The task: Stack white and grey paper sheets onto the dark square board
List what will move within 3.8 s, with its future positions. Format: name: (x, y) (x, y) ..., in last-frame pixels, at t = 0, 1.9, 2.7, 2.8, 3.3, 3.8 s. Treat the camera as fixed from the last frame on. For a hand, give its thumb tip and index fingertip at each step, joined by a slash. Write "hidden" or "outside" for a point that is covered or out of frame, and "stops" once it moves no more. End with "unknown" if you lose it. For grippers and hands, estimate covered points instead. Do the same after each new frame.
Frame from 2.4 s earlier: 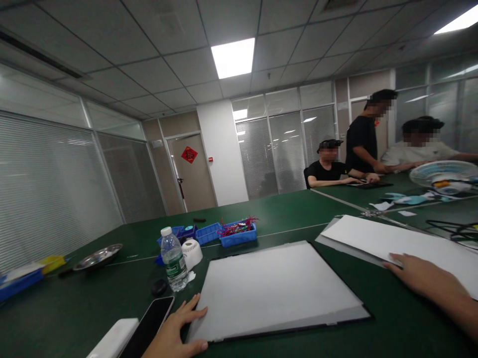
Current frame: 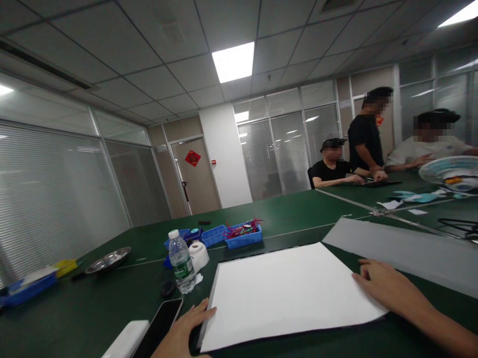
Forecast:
dark glossy rectangular board: (284, 290) hidden (277, 287) stops
white paper sheet: (284, 290) hidden (274, 284) (274, 285) (271, 288) (274, 286)
translucent grey sheet: (400, 252) (357, 273) (269, 279) (267, 280) (280, 287) (256, 289)
right hand: (356, 273)/(369, 288) (342, 270)/(336, 262) (325, 332)/(304, 317) (325, 333)/(302, 318) (352, 269)/(357, 262) (339, 283)/(337, 268)

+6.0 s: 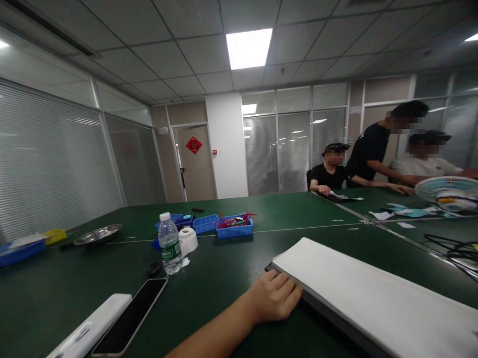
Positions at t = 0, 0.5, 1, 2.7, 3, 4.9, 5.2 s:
dark glossy rectangular board: (366, 316) (325, 306) (277, 291) (256, 286) (257, 285) (266, 282) (264, 282)
white paper sheet: (377, 290) (373, 267) (369, 249) hidden (315, 261) (265, 279) (262, 279)
translucent grey sheet: (377, 290) (352, 276) (334, 265) (256, 285) (254, 285) hidden hidden
translucent grey sheet: hidden hidden hidden (335, 250) (335, 250) hidden (332, 268)
left hand: (298, 296)/(300, 291) (253, 320)/(262, 310) (210, 344)/(218, 327) (210, 340)/(212, 285) (207, 346)/(207, 284) (205, 341)/(211, 294) (206, 338)/(210, 288)

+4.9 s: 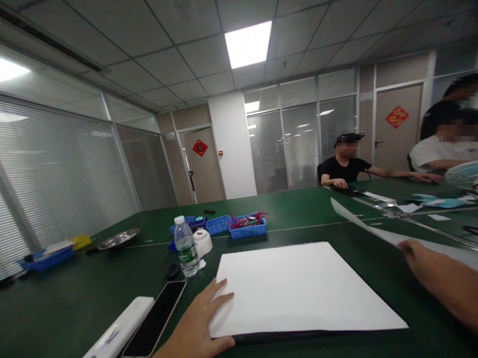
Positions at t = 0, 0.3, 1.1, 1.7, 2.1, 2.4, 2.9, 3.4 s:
translucent grey sheet: hidden (364, 269) (395, 247) (331, 281) (303, 285) (293, 284) (292, 286) (283, 284)
translucent grey sheet: hidden (386, 274) (402, 247) (391, 254) (391, 254) (391, 254) (406, 255) (343, 271)
left hand: (232, 346)/(233, 297) (232, 343)/(230, 290) (230, 350)/(229, 295) (228, 351)/(228, 293) (231, 347)/(225, 277) (229, 348)/(234, 298) (228, 341)/(231, 303) (230, 344)/(228, 292)

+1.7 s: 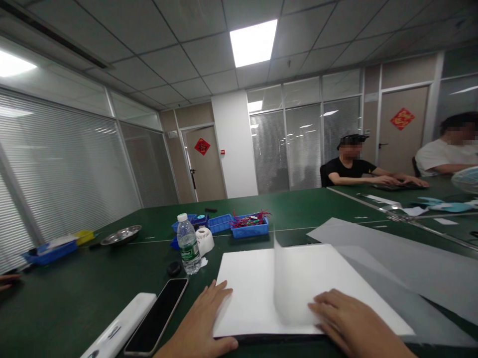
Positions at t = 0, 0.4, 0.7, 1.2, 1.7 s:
translucent grey sheet: (340, 283) (311, 287) (301, 285) (300, 287) (290, 286)
translucent grey sheet: (400, 259) (400, 259) (400, 259) (417, 259) (353, 273)
left hand: (233, 351)/(232, 292) (236, 347)/(230, 277) (234, 348)/(238, 298) (233, 341)/(235, 303) (235, 344)/(232, 291)
right hand: (324, 320)/(311, 307) (321, 325)/(307, 303) (325, 325)/(313, 309) (392, 265)/(394, 265) (350, 293)/(330, 282)

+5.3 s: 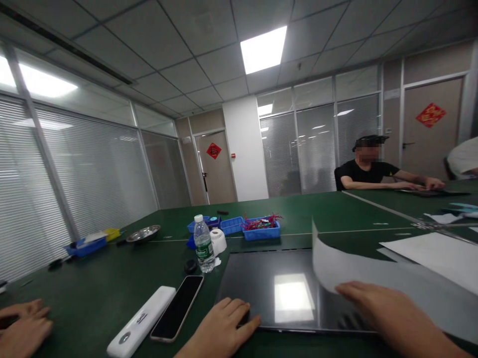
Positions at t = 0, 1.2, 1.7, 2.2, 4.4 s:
dark glossy rectangular board: (304, 286) (293, 285) (295, 286) (293, 284) (297, 287)
white paper sheet: (444, 259) (444, 259) (444, 259) (444, 259) (364, 281)
translucent grey sheet: (441, 261) hidden (341, 276) (317, 285) (263, 283)
translucent grey sheet: (385, 283) (293, 286) (261, 286) (238, 278) hidden
left hand: (247, 333)/(260, 319) (248, 319)/(241, 286) (244, 317)/(235, 280) (246, 325)/(240, 286) (234, 328)/(241, 288)

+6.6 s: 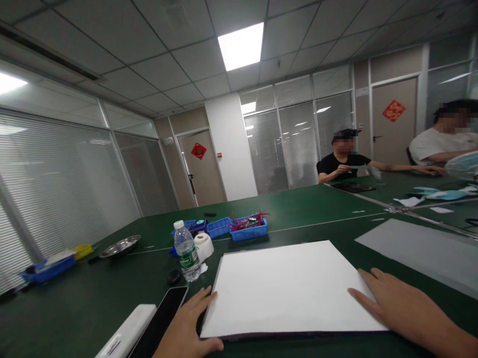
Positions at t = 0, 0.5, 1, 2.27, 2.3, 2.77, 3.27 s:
translucent grey sheet: (424, 254) (424, 254) (425, 252) hidden hidden (337, 278) (295, 286)
left hand: (219, 347)/(215, 296) (219, 338)/(215, 290) (222, 341)/(221, 298) (222, 343)/(223, 299) (222, 342)/(223, 299) (221, 342)/(220, 299) outside/(215, 295)
right hand: (354, 289)/(361, 278) (356, 284)/(363, 276) (418, 259)/(421, 266) unknown

